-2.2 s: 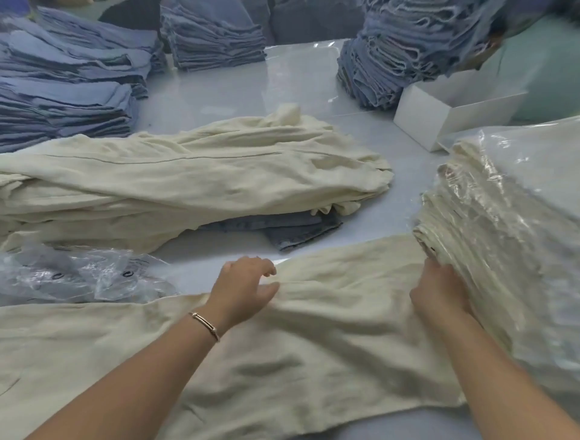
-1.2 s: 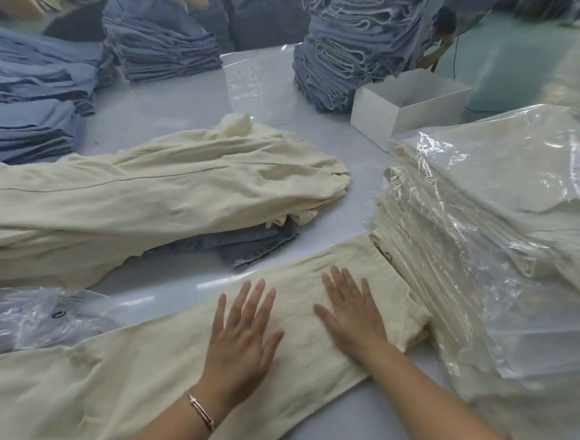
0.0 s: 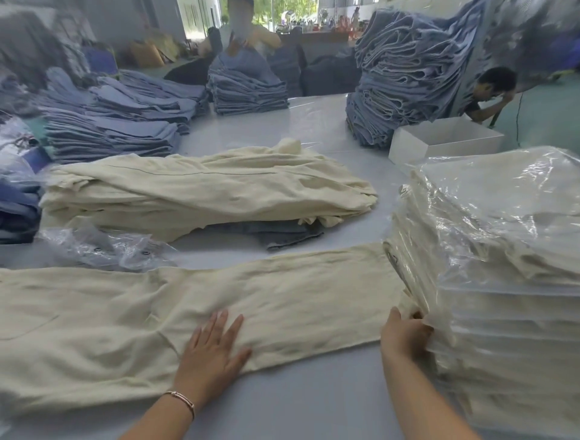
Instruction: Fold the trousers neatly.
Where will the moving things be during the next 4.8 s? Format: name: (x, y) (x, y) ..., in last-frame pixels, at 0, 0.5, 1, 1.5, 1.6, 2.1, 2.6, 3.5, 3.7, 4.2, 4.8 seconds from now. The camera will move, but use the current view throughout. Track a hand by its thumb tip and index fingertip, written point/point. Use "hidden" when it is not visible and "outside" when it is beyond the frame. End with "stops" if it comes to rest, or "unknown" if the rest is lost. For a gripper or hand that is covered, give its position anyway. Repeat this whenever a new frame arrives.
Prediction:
beige trousers: (199, 313) (185, 315) (160, 313) (72, 316) (111, 324) (132, 311) (152, 312) (139, 318) (137, 315) (158, 321) (139, 312)
left hand: (243, 353)/(239, 306) (239, 357)/(235, 320) (205, 355)/(207, 324) (166, 228)/(203, 243) (168, 218)/(198, 241) (161, 218)/(169, 203) (141, 312)/(152, 297) (184, 310)/(184, 285) (187, 314)/(185, 293) (149, 316)/(157, 298) outside
right hand: (397, 309)/(420, 317) (394, 293)/(394, 304) (419, 232)/(425, 229) (223, 222)/(218, 220) (158, 270)/(156, 254) (288, 298)/(289, 283) (306, 323)/(289, 291) (235, 278)/(250, 255) (234, 270)/(252, 248) (208, 281)/(220, 262) (116, 353)/(130, 340)

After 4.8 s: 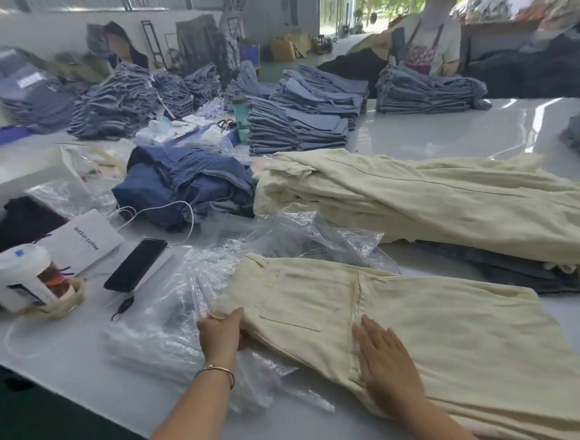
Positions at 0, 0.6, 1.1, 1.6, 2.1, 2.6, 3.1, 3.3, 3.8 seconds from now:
beige trousers: (381, 327) (467, 350) (528, 356) (501, 357) (491, 348) (491, 354) (490, 360) (493, 352) (499, 362)
left hand: (242, 310)/(226, 319) (395, 281)/(393, 247) (491, 319)/(493, 298) (451, 317)/(436, 295) (446, 334)/(422, 304) (444, 336)/(420, 322) (442, 353)/(447, 339) (455, 389)/(449, 370) (470, 410)/(444, 377)
right hand: (365, 365)/(361, 350) (471, 288)/(436, 279) outside (567, 328)/(563, 282) (512, 352)/(507, 325) (553, 354)/(572, 356) (520, 354)/(522, 300) (469, 372)/(446, 359) (468, 423)/(463, 396)

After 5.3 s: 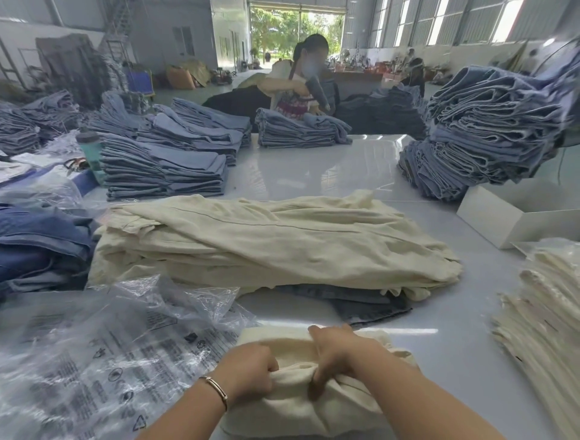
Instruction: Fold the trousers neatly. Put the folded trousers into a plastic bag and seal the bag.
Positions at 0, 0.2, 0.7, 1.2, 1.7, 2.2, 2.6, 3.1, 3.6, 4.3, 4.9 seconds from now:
beige trousers: (308, 381) (313, 388) (317, 395) (317, 397) (311, 370) (309, 371) (321, 396) (304, 413) (325, 416) (393, 393) (411, 414)
clear plastic bag: (136, 358) (136, 358) (136, 358) (136, 358) (136, 358) (136, 358) (136, 358) (136, 358) (134, 386) (167, 411) (203, 423)
left hand: (255, 374)/(253, 373) (255, 383)/(252, 384) (255, 436)/(263, 417) (250, 438)/(257, 432) (256, 370)/(254, 379) (259, 375)/(256, 381) (250, 410)/(251, 406) outside/(135, 395) outside outside outside
right hand: (311, 394)/(314, 345) (309, 398)/(309, 356) (306, 421)/(260, 349) (317, 436)/(303, 347) (310, 398)/(304, 317) (308, 395)/(314, 349) (314, 418)/(306, 356) (320, 430)/(306, 375) (335, 435)/(338, 404) (400, 420)/(414, 390) (425, 436)/(426, 398)

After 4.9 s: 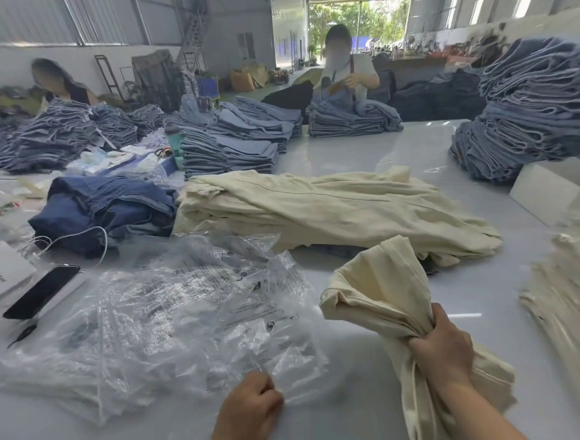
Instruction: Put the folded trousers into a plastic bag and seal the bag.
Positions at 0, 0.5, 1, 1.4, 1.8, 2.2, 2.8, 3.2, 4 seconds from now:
beige trousers: (408, 327) (462, 349) (455, 348) (455, 345) (454, 342) (466, 326) (366, 374) (380, 374) (380, 398)
clear plastic bag: (249, 327) (261, 328) (264, 325) (265, 328) (264, 330) (274, 329) (259, 307) (278, 302) (277, 311)
left hand: (285, 413)/(280, 410) (324, 397)/(322, 376) (306, 405)/(314, 395) (317, 406)/(305, 408) (309, 390)/(308, 399) (317, 359)/(311, 374) (298, 301)/(309, 315) (339, 330)/(345, 317) (371, 292)/(366, 302)
right hand: (416, 340)/(423, 319) (462, 360)/(481, 344) (465, 369)/(480, 349) (464, 369)/(477, 347) (463, 367)/(477, 345) (481, 345)/(479, 319) (394, 377)/(373, 344) (392, 374)/(385, 355) (352, 377)/(358, 347)

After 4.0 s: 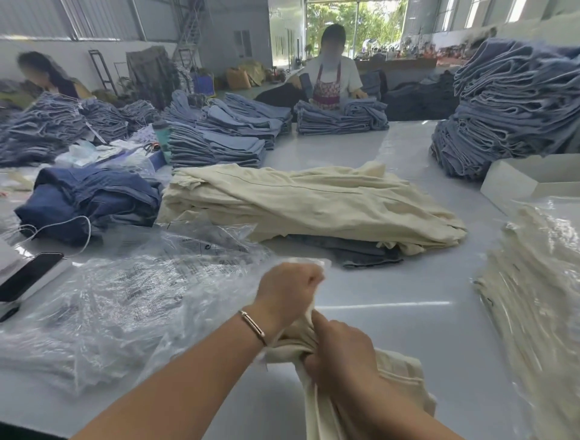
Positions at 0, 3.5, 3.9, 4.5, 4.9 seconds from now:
beige trousers: (326, 363) hidden hidden (300, 296) (307, 299)
clear plastic bag: (249, 295) hidden hidden (279, 297) (287, 302)

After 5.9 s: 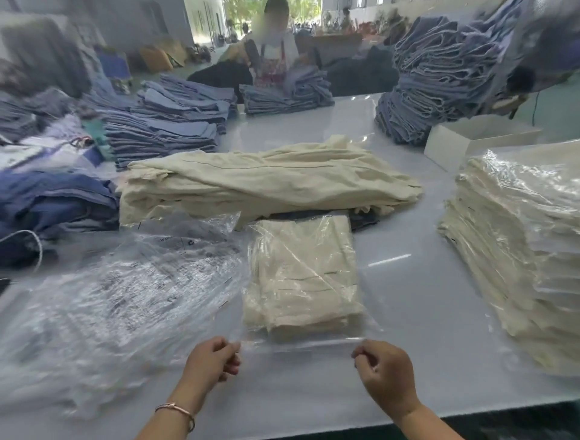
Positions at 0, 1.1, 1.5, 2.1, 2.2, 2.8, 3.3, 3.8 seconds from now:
beige trousers: (304, 275) (304, 275) (304, 275) (296, 282) (303, 280) outside outside (490, 161)
clear plastic bag: (305, 289) (290, 291) (290, 296) (295, 288) (304, 286) outside outside (490, 155)
left hand: (238, 345)/(236, 356) (215, 354)/(207, 360) (202, 352)/(194, 358) (270, 289)/(261, 307) (283, 293)/(276, 295) outside outside/(569, 194) (292, 238)/(295, 241)
right hand: (362, 357)/(356, 364) (280, 352)/(276, 356) (379, 364)/(376, 368) (319, 301)/(336, 297) (336, 304)/(340, 289) outside outside (341, 207)/(335, 199)

